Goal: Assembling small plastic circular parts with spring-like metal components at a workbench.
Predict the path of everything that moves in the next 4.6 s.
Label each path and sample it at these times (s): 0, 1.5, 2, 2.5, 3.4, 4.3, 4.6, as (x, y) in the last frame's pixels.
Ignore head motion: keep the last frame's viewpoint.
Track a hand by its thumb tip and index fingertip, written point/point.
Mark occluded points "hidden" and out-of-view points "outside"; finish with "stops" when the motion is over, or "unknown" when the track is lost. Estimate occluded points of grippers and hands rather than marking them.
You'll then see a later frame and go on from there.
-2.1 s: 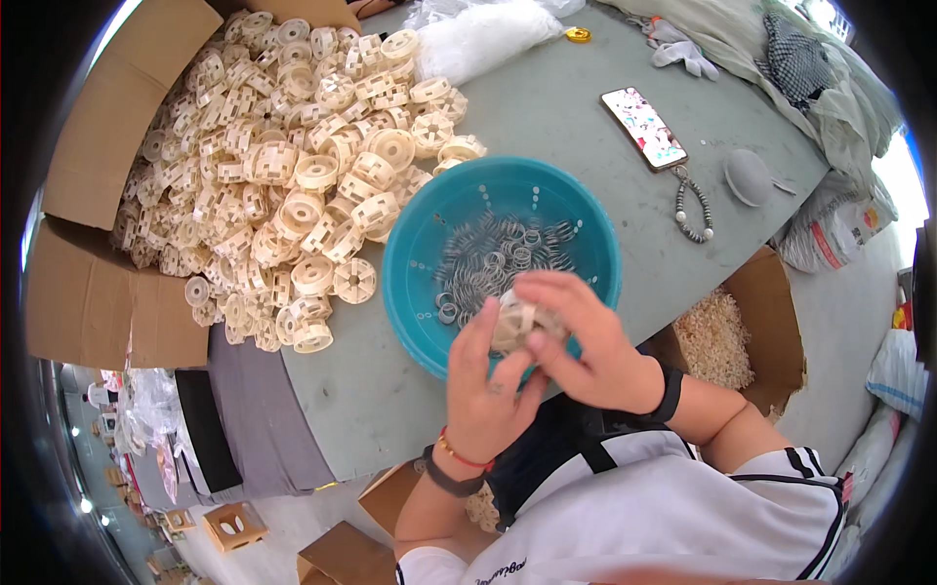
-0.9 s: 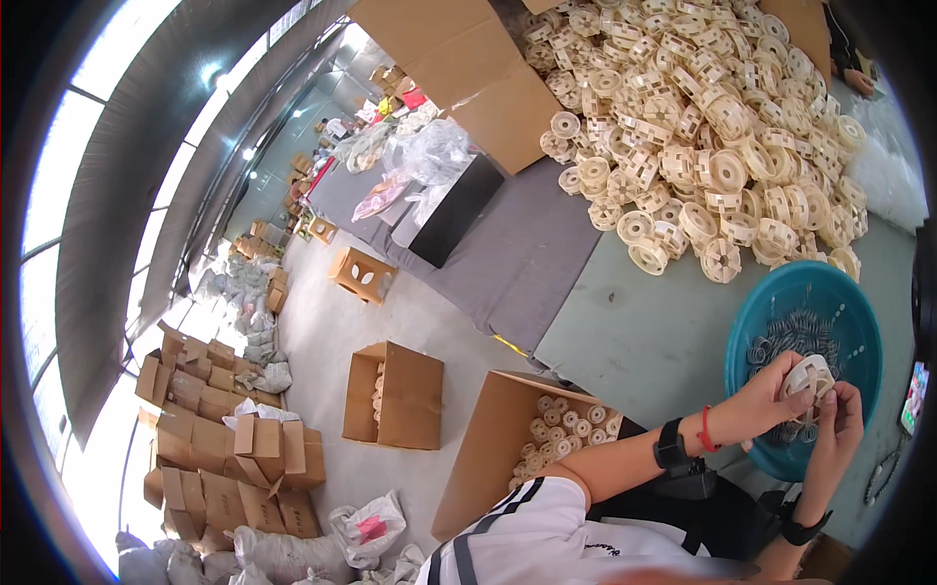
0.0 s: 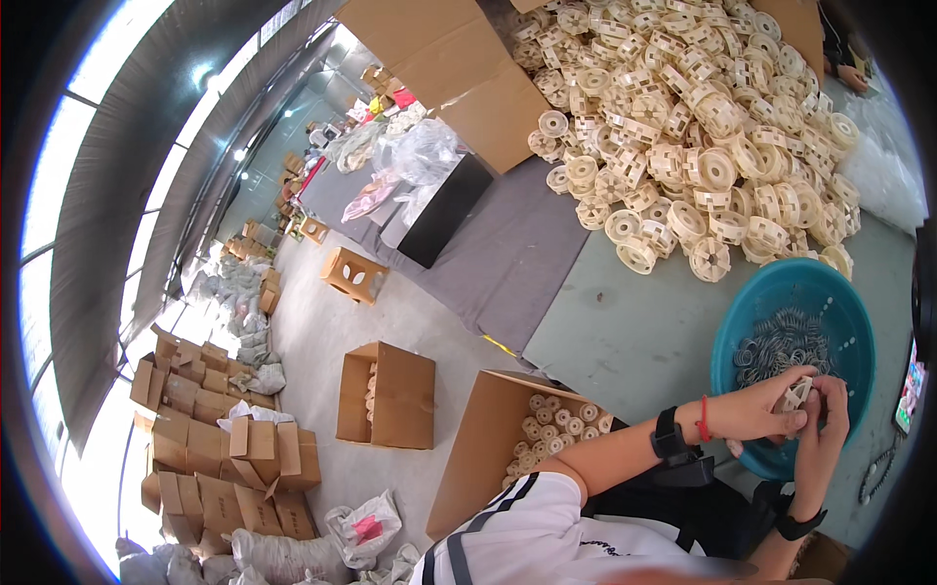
cream plastic round housing: (795, 396) (590, 425) hidden hidden hidden hidden hidden
cream plastic round housing: (657, 238) (657, 238) (657, 238) (705, 277) (812, 394) (803, 389) (800, 389)
left hand: (808, 410)/(812, 369) (592, 423)/(598, 399) (636, 356)/(641, 341) (713, 247)/(702, 218) (810, 423)/(809, 381) (806, 409)/(807, 375) (805, 407)/(805, 376)

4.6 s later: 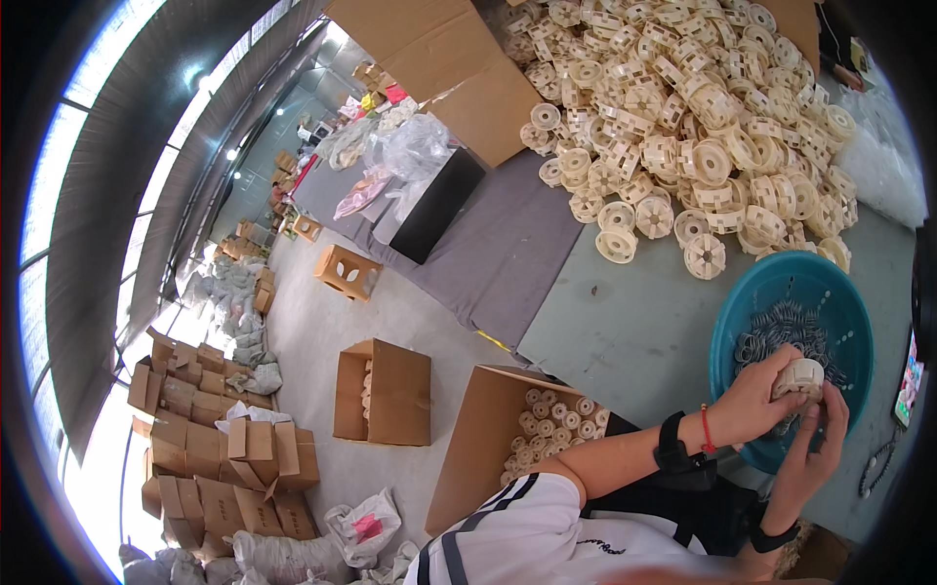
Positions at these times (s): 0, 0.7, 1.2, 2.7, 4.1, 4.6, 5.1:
cream plastic round housing: (799, 382) (798, 380) (805, 372) (517, 454) hidden hidden hidden
cream plastic round housing: (616, 246) (616, 246) (616, 246) (616, 246) (763, 367) (798, 380) (797, 384)
left hand: (804, 401)/(803, 369) (801, 399)/(804, 368) (808, 398)/(806, 363) (524, 459)/(526, 445) (754, 358)/(781, 312) (808, 399)/(811, 354) (797, 405)/(814, 367)

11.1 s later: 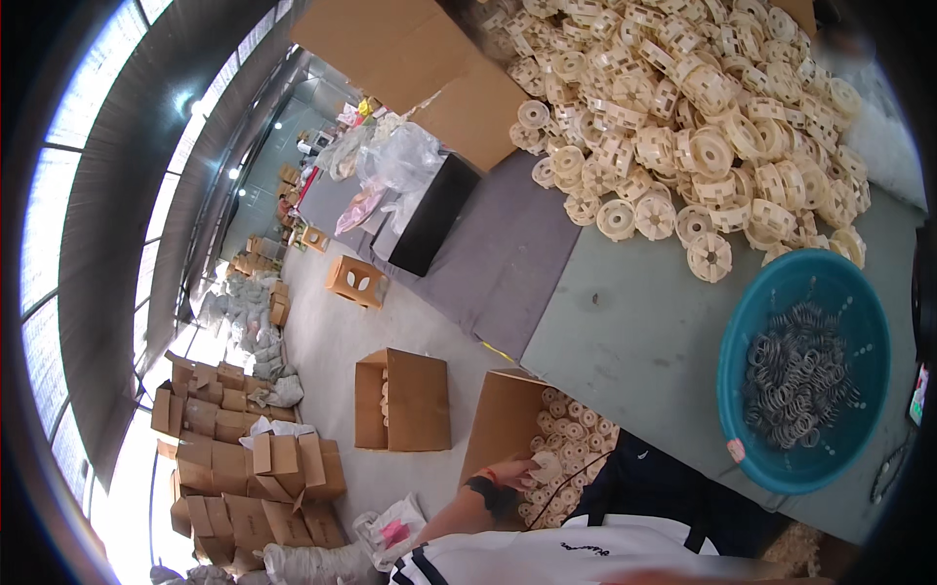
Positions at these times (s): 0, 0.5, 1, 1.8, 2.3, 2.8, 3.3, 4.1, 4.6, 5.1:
cream plastic round housing: (616, 219) (616, 219) (683, 315) (789, 395) (801, 374) (800, 337) (549, 464) hidden hidden hidden
cream plastic round housing: (709, 257) (709, 257) (709, 257) (709, 257) (709, 257) (709, 257) (709, 257) (704, 312) (806, 390) (809, 386)
left hand: (530, 463)/(537, 456) (626, 254)/(613, 232) (648, 299)/(681, 290) (793, 411)/(802, 374) (800, 401)/(808, 365) (789, 365)/(788, 352) (552, 447)/(557, 452) (725, 340)/(700, 279) (800, 404)/(796, 360) (795, 397)/(794, 363)

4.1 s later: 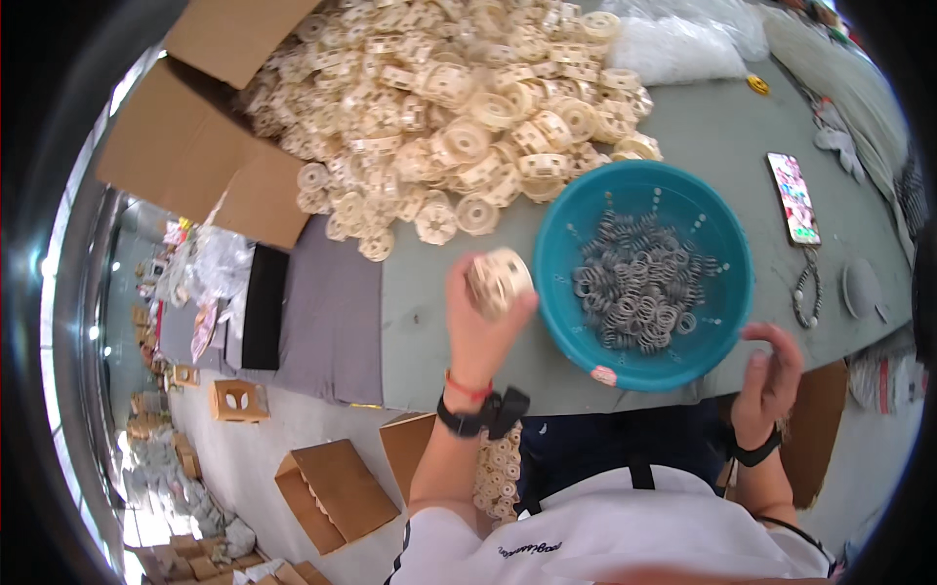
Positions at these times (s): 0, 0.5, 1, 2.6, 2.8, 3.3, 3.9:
cream plastic round housing: (498, 282) (633, 293) (634, 288) hidden hidden hidden hidden
cream plastic round housing: (436, 222) (436, 222) (436, 222) (433, 238) (413, 255) (630, 309) (632, 307)
left hand: (539, 295)/(490, 255) (643, 307)/(620, 273) (635, 305)/(618, 278) (432, 241)/(411, 228) (392, 256)/(390, 246) (555, 287)/(596, 270) (637, 320)/(608, 292)
right hand: (749, 359)/(760, 326) (661, 307)/(660, 267) (660, 305)/(660, 283) (734, 336)/(742, 318) (736, 338)/(748, 318) (643, 335)/(657, 296) (652, 325)/(656, 302)

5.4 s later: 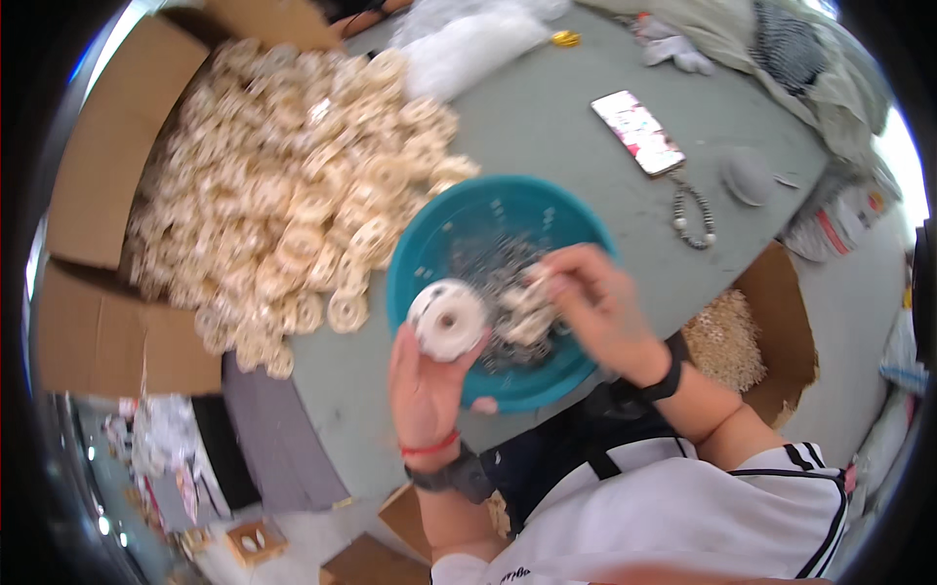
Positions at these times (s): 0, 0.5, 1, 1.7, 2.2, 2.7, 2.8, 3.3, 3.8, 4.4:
cream plastic round housing: (448, 319) (397, 424) hidden hidden hidden hidden hidden hidden hidden hidden
cream plastic round housing: (347, 312) (347, 312) (347, 312) (344, 340) (503, 322) (496, 327) (492, 325) (500, 298) (466, 306) hidden
cream plastic spoked insert: (527, 306) (772, 278) hidden hidden hidden hidden hidden hidden hidden hidden
left hand: (404, 330)/(433, 304) (348, 426)/(376, 411) (438, 519)/(428, 513) (346, 345)/(345, 334) (525, 334)/(491, 303) (516, 332)/(490, 309) (513, 332)/(482, 309) (477, 323)/(487, 313) (476, 334)/(473, 329) (433, 496)/(426, 482)
right hand: (553, 286)/(548, 270) (801, 276)/(811, 266) (623, 255)/(618, 229) (608, 295)/(594, 283) (544, 308)/(522, 287) (532, 323)/(517, 299) (528, 323)/(518, 298) (546, 288)/(539, 286) (548, 285)/(541, 286) (773, 272)/(782, 258)

